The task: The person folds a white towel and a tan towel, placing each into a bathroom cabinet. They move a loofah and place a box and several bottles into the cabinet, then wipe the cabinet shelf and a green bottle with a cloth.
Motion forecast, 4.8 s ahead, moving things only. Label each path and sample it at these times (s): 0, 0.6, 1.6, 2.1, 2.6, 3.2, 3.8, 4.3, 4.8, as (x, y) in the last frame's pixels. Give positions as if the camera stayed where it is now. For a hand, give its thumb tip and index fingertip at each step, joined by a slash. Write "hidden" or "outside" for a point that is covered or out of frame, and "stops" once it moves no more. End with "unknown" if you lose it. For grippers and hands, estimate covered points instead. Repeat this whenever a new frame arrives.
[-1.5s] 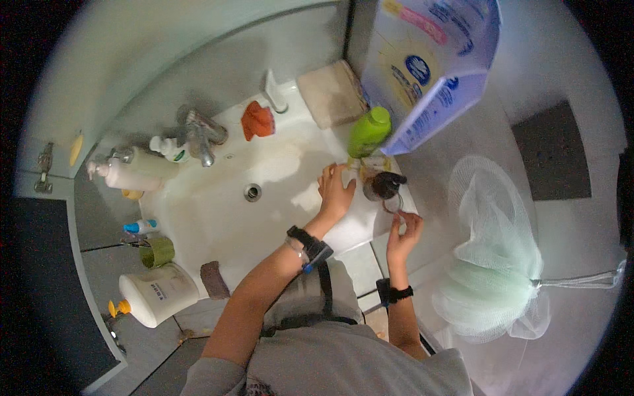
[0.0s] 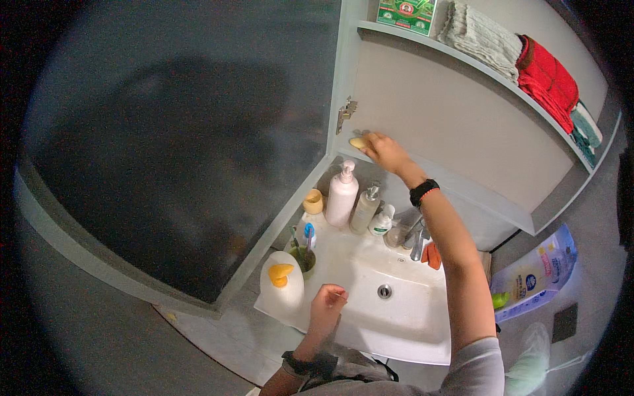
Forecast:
yellow oval soap-like piece: (359, 144) (376, 152) (446, 343) stops
gray-purple cleaning cloth: (334, 322) (334, 322) (334, 322) (322, 319) (320, 321) (407, 297) (405, 288) (401, 237) (354, 148)
left hand: (345, 295)/(341, 291) (343, 297)/(340, 292) (390, 315)/(390, 307) (317, 326)/(308, 308) (314, 327)/(307, 321) (393, 306)/(387, 292) (393, 290)/(396, 283) (382, 242)/(380, 236) (346, 167)/(344, 160)
right hand: (364, 149)/(366, 138) (393, 169)/(384, 152) (444, 353)/(449, 347) (428, 338)/(431, 335) (413, 330)/(416, 324) (405, 300)/(406, 305) (409, 292)/(409, 288) (413, 228)/(412, 223) (367, 137)/(370, 125)

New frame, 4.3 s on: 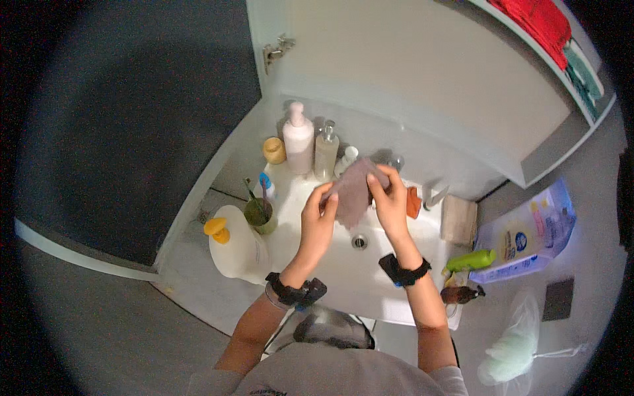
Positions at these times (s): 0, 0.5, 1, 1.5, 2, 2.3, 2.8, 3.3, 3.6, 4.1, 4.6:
gray-purple cleaning cloth: (355, 188) (296, 91) (293, 82) (286, 74) (301, 84) (291, 73) (320, 78) (389, 94) (366, 85) (326, 78) (325, 79)
left hand: (334, 195)/(334, 187) (292, 114)/(291, 106) (292, 103)/(288, 98) (295, 87)/(285, 82) (324, 109)/(306, 101) (308, 88)/(288, 74) (332, 91)/(313, 79) (415, 122)/(391, 98) (388, 110)/(361, 91) (347, 98)/(321, 84) (341, 99)/(319, 83)
right hand: (370, 176)/(370, 170) (313, 78)/(317, 64) (297, 97)/(300, 79) (294, 95)/(293, 75) (309, 110)/(305, 87) (295, 100)/(290, 81) (316, 106)/(312, 84) (390, 124)/(387, 101) (365, 115)/(360, 92) (325, 110)/(319, 90) (322, 107)/(317, 86)

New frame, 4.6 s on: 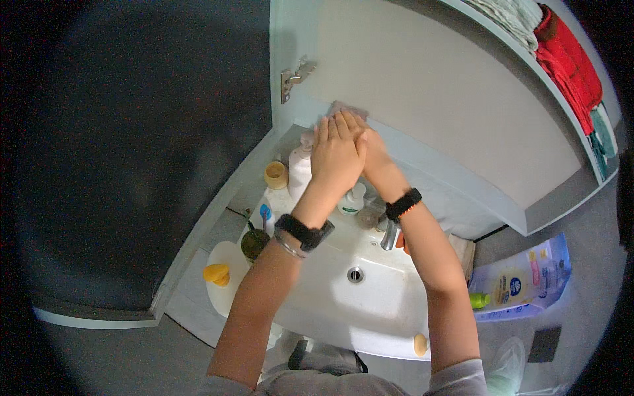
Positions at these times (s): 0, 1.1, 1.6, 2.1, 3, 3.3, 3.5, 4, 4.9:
gray-purple cleaning cloth: (347, 112) (448, 155) (421, 142) (441, 151) (478, 174) (465, 167) (475, 173) (502, 190) (515, 203)
left hand: (361, 136)/(338, 114) (460, 190)/(451, 156) (425, 170)/(413, 140) (445, 185)/(438, 151) (475, 202)/(472, 172) (464, 194)/(462, 166) (475, 200)/(471, 173) (503, 214)/(501, 190) (510, 215)/(509, 200)
right hand: (338, 141)/(335, 116) (440, 184)/(445, 157) (398, 166)/(407, 139) (419, 173)/(429, 148) (452, 194)/(467, 169) (440, 182)/(454, 162) (451, 187)/(464, 167) (484, 202)/(497, 186) (512, 218)/(519, 210)

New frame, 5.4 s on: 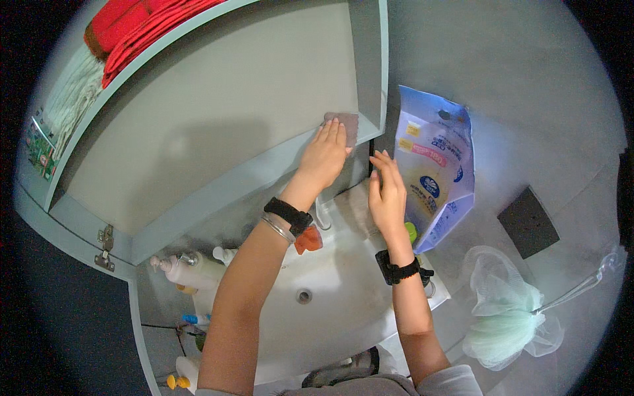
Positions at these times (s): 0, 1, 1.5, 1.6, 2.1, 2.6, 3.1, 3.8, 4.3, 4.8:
gray-purple cleaning cloth: (342, 126) (361, 119) (370, 140) (373, 166) (293, 271) (275, 357) (266, 370) stops
green bottle: (409, 234) (409, 234) (409, 234) (409, 234) (409, 234) (409, 234) (409, 234) (409, 234) (399, 236) (304, 296)
left hand: (349, 148)/(340, 126) (364, 141)/(364, 122) (367, 166)/(371, 145) (365, 182)/(367, 161) (279, 266)/(291, 250) (282, 365)/(270, 354) (265, 378)/(256, 369) (365, 292)/(358, 268) (402, 245)/(392, 231) (326, 295)/(311, 281)
right hand: (377, 174)/(375, 159) (396, 179)/(392, 165) (390, 183)/(383, 170) (388, 183)/(382, 171) (333, 253)/(323, 241) (291, 353)/(294, 350) (279, 361)/(277, 357) (426, 296)/(427, 294) (431, 297)/(434, 294) (406, 302)/(406, 299)

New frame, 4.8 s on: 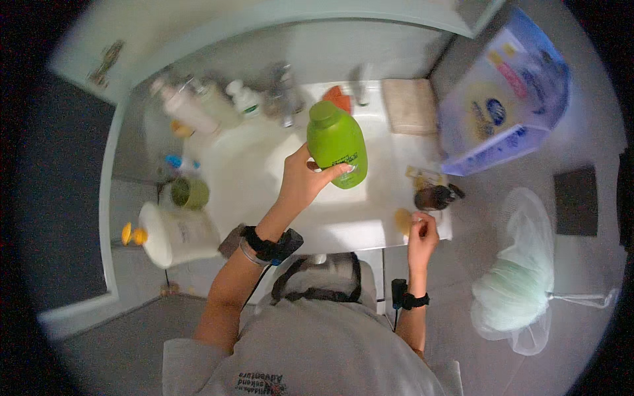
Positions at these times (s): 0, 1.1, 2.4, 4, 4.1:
gray-purple cleaning cloth: (232, 242) (243, 230) (218, 264) (141, 267) (147, 274)
green bottle: (337, 145) (162, 260) (186, 232) (178, 234) (181, 232)
left hand: (347, 165)/(335, 144) (193, 251)/(178, 234) (184, 219)/(234, 194) (201, 238)/(226, 195) (203, 234)/(227, 194)
right hand: (416, 218)/(416, 215) (258, 226)/(262, 219) (254, 254)/(262, 221) (209, 247)/(181, 222) (209, 252)/(182, 228)

